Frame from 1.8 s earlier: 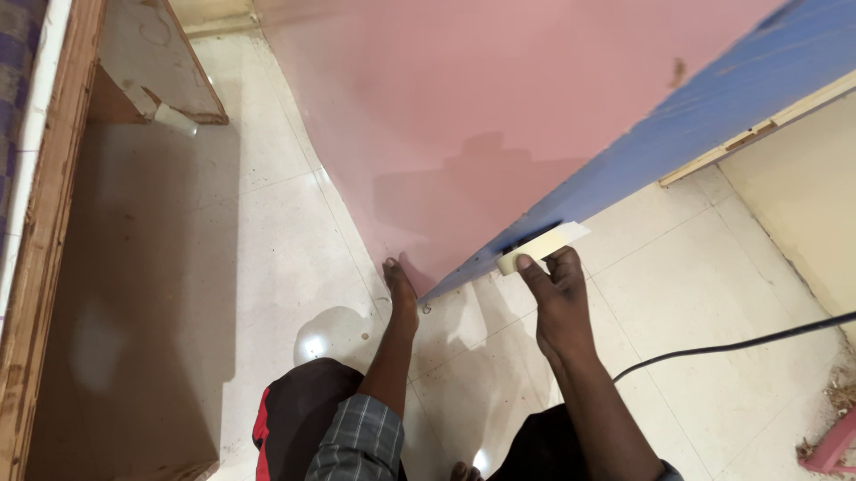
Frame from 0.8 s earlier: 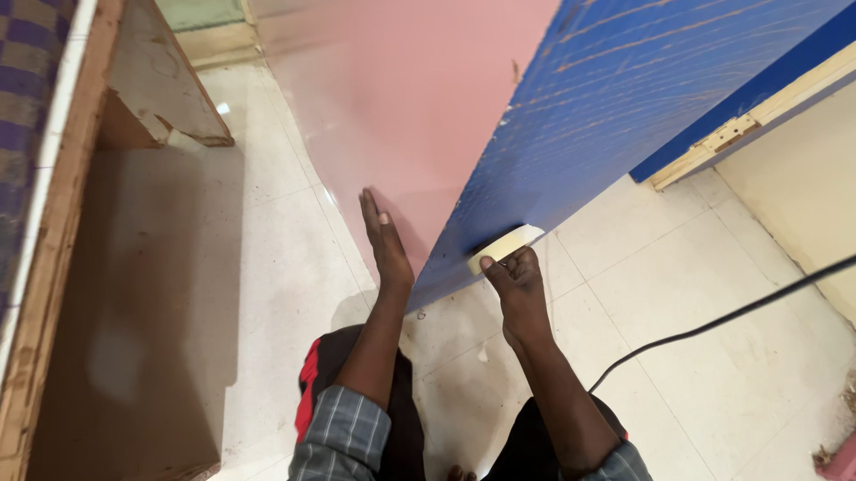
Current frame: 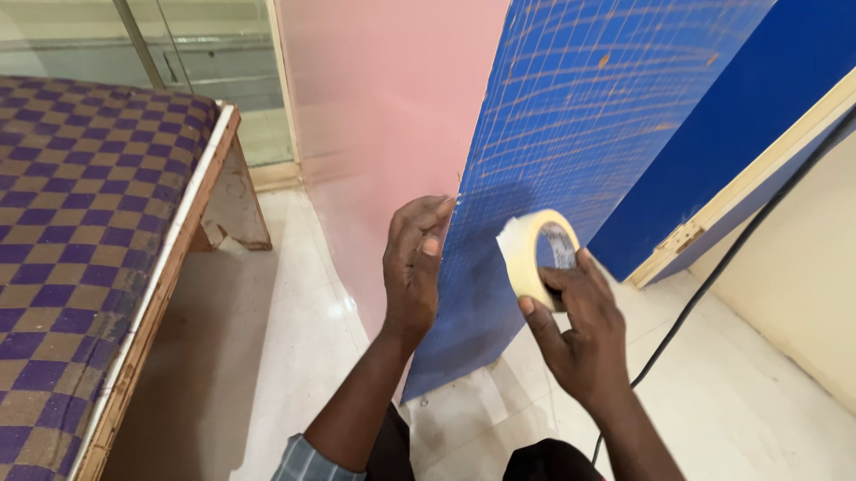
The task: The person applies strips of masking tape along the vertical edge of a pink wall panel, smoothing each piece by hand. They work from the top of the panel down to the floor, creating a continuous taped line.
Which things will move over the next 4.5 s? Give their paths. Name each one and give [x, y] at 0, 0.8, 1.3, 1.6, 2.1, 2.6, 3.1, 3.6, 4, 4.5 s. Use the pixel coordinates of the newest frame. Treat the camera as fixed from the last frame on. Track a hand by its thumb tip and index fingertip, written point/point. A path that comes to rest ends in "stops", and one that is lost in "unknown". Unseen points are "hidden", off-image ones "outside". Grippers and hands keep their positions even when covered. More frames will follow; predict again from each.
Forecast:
roll of masking tape: [542, 259] [616, 62] [636, 5] [652, 6] [641, 9] [636, 1] [616, 38] [618, 93] [613, 217] [542, 121]
left hand: [429, 240]/[450, 207] [461, 25]/[474, 28] outside outside outside outside outside outside [565, 6]/outside [499, 83]/[489, 96]
right hand: [524, 299]/[539, 277] [567, 69]/[599, 48] outside outside [584, 3]/outside outside outside/[597, 7] [601, 4]/[590, 39] [607, 186]/[612, 168] [509, 138]/[512, 86]

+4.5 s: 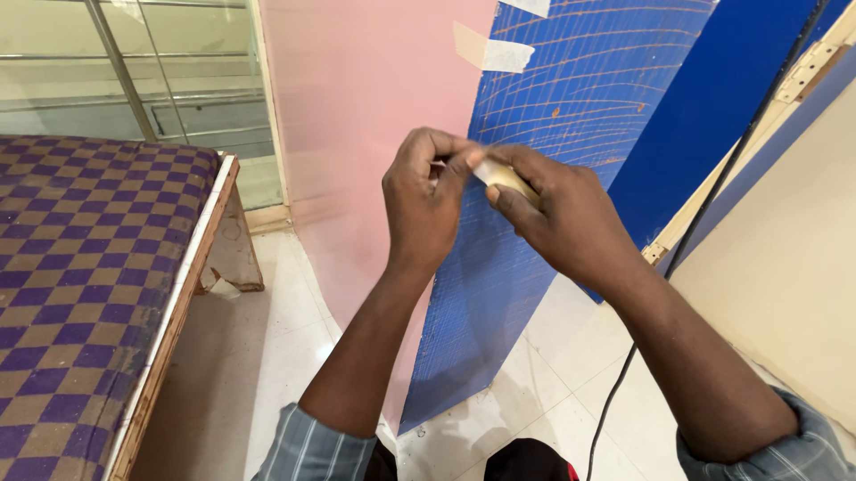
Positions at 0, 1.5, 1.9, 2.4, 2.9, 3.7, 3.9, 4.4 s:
roll of masking tape: [508, 180] [565, 147] [554, 149] [562, 127] [555, 124] [540, 270] [507, 247] [524, 199]
left hand: [474, 153]/[467, 161] [445, 100]/[451, 109] [442, 92]/[434, 95] [473, 107]/[411, 59] [507, 122]/[422, 60] [509, 135]/[431, 67] [482, 226]/[463, 191] [439, 139]/[442, 148]
right hand: [485, 195]/[484, 154] [537, 150]/[546, 135] [523, 152]/[533, 138] [525, 125]/[537, 123] [528, 122]/[537, 136] [536, 247]/[530, 238] [489, 262]/[492, 235] [485, 203]/[518, 137]

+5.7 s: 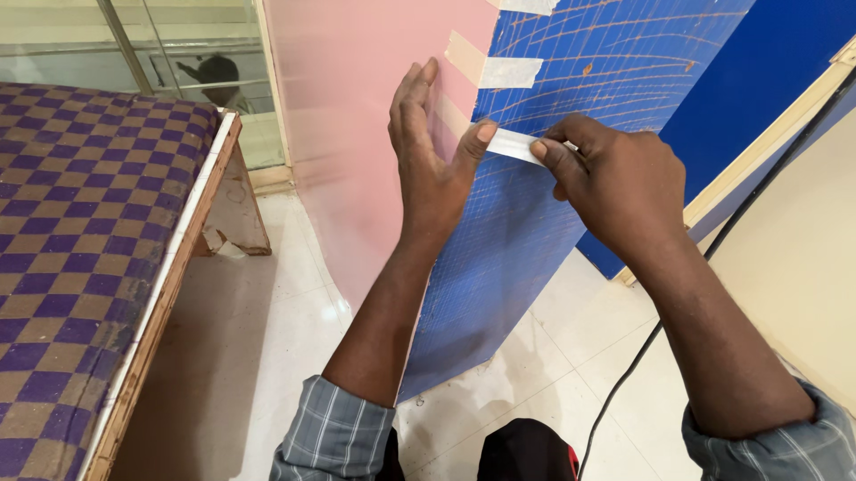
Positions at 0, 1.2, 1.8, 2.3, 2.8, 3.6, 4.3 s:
roll of masking tape: [572, 150] [532, 268] [521, 258] [506, 287] [516, 229] [543, 213] [554, 199]
left hand: [493, 132]/[427, 71] [462, 193]/[416, 136] [450, 208]/[425, 170] [444, 262]/[438, 241] [432, 178]/[436, 179] [448, 150]/[449, 152] [495, 183]/[429, 133]
right hand: [536, 151]/[548, 152] [521, 267]/[516, 260] [507, 259]/[507, 250] [486, 286]/[490, 271] [487, 236]/[513, 177] [503, 220]/[517, 194] [520, 195]/[531, 199]

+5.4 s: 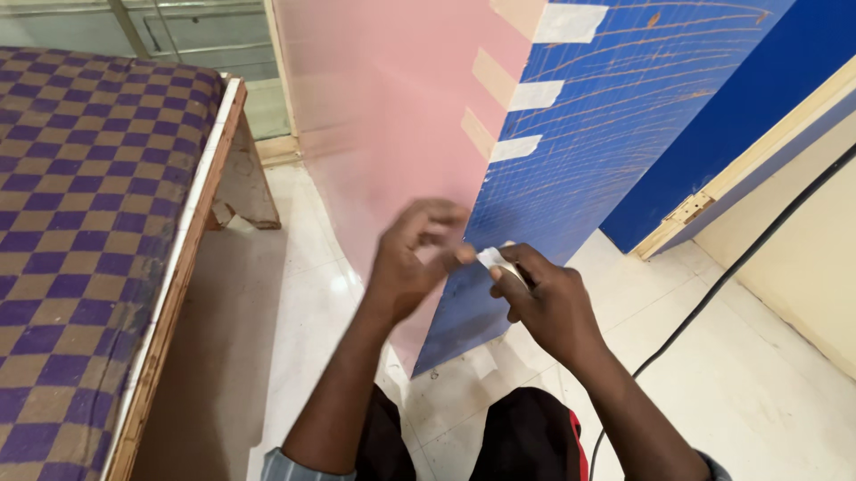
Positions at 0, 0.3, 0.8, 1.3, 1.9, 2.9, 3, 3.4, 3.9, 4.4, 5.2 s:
roll of masking tape: [510, 269] [498, 254] [541, 229] [552, 212] [537, 205] [489, 284] [480, 289] [513, 267] [518, 264] [521, 243] [502, 293]
left hand: [472, 242]/[458, 203] [468, 221]/[464, 226] [456, 169]/[458, 178] [453, 156]/[423, 129] [496, 197]/[422, 144] [466, 284]/[459, 278] [453, 263]/[447, 267] [437, 209]/[440, 213] [435, 203]/[432, 204] [474, 239]/[416, 188] [482, 230]/[415, 187]
right hand: [494, 275]/[497, 262] [475, 254]/[482, 230] [498, 240]/[512, 209] [519, 220]/[530, 208] [508, 200]/[516, 216] [464, 293]/[468, 276] [463, 292]/[467, 265] [476, 276]/[487, 245] [481, 271]/[490, 244] [498, 242]/[511, 239] [494, 243]/[486, 257]

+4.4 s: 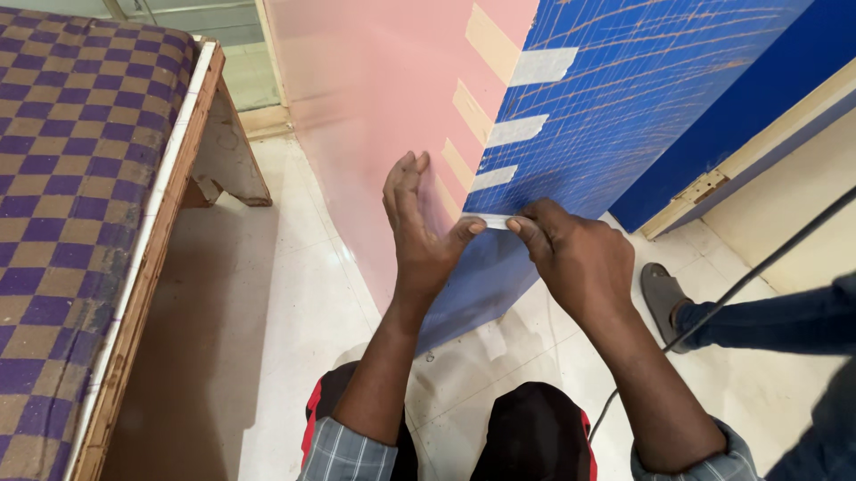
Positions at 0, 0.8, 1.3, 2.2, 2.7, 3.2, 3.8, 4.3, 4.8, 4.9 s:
roll of masking tape: [538, 227] [511, 280] [496, 302] [504, 281] [507, 280] [531, 262] [509, 250] [506, 321] [469, 320] [464, 318]
left hand: [484, 221]/[419, 161] [493, 211]/[418, 160] [452, 273]/[438, 229] [431, 211]/[436, 212] [430, 206]/[436, 209] [431, 195]/[404, 172] [475, 246]/[420, 193] [481, 238]/[416, 190] [453, 330]/[446, 307] [446, 321]/[444, 314]
right hand: [511, 226]/[525, 222] [505, 225]/[495, 241] [486, 303]/[482, 293] [466, 292]/[479, 253] [466, 287]/[477, 251] [495, 258]/[509, 250] [482, 245]/[500, 244] [503, 270]/[492, 283] [459, 328]/[456, 322] [450, 328]/[449, 321]

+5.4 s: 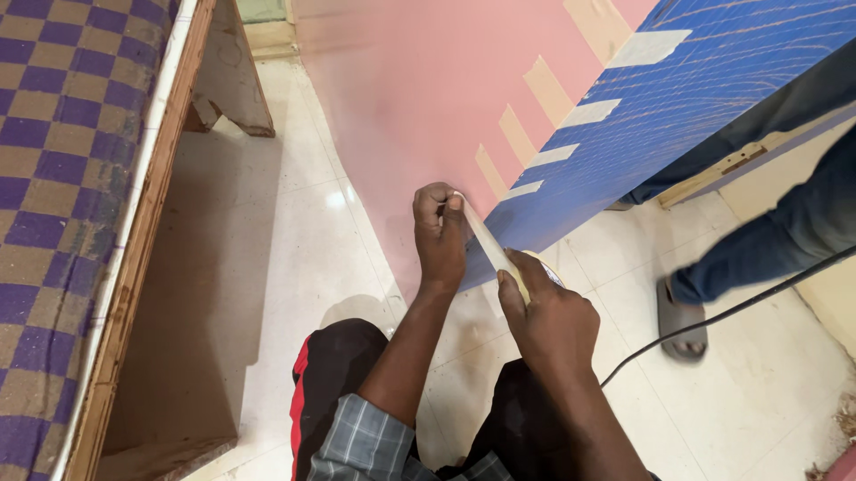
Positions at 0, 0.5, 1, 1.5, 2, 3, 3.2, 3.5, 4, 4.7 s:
roll of masking tape: [530, 278] [534, 270] [554, 259] [558, 233] [495, 261] [507, 317] [504, 318] [486, 293] [501, 284] [520, 264]
left hand: [455, 198]/[456, 198] [457, 195]/[455, 199] [455, 193]/[414, 156] [484, 234]/[428, 170] [489, 238]/[427, 182] [432, 295]/[443, 278] [444, 305]/[439, 301] [450, 282]/[451, 277] [450, 219]/[455, 219] [438, 197]/[414, 177]
right hand: [500, 276]/[512, 253] [506, 267]/[515, 248] [522, 256]/[527, 251] [512, 234]/[523, 236] [505, 254]/[502, 267] [495, 316]/[496, 303] [493, 318]/[496, 305] [465, 298]/[472, 287] [482, 281]/[498, 258] [503, 263]/[507, 261]

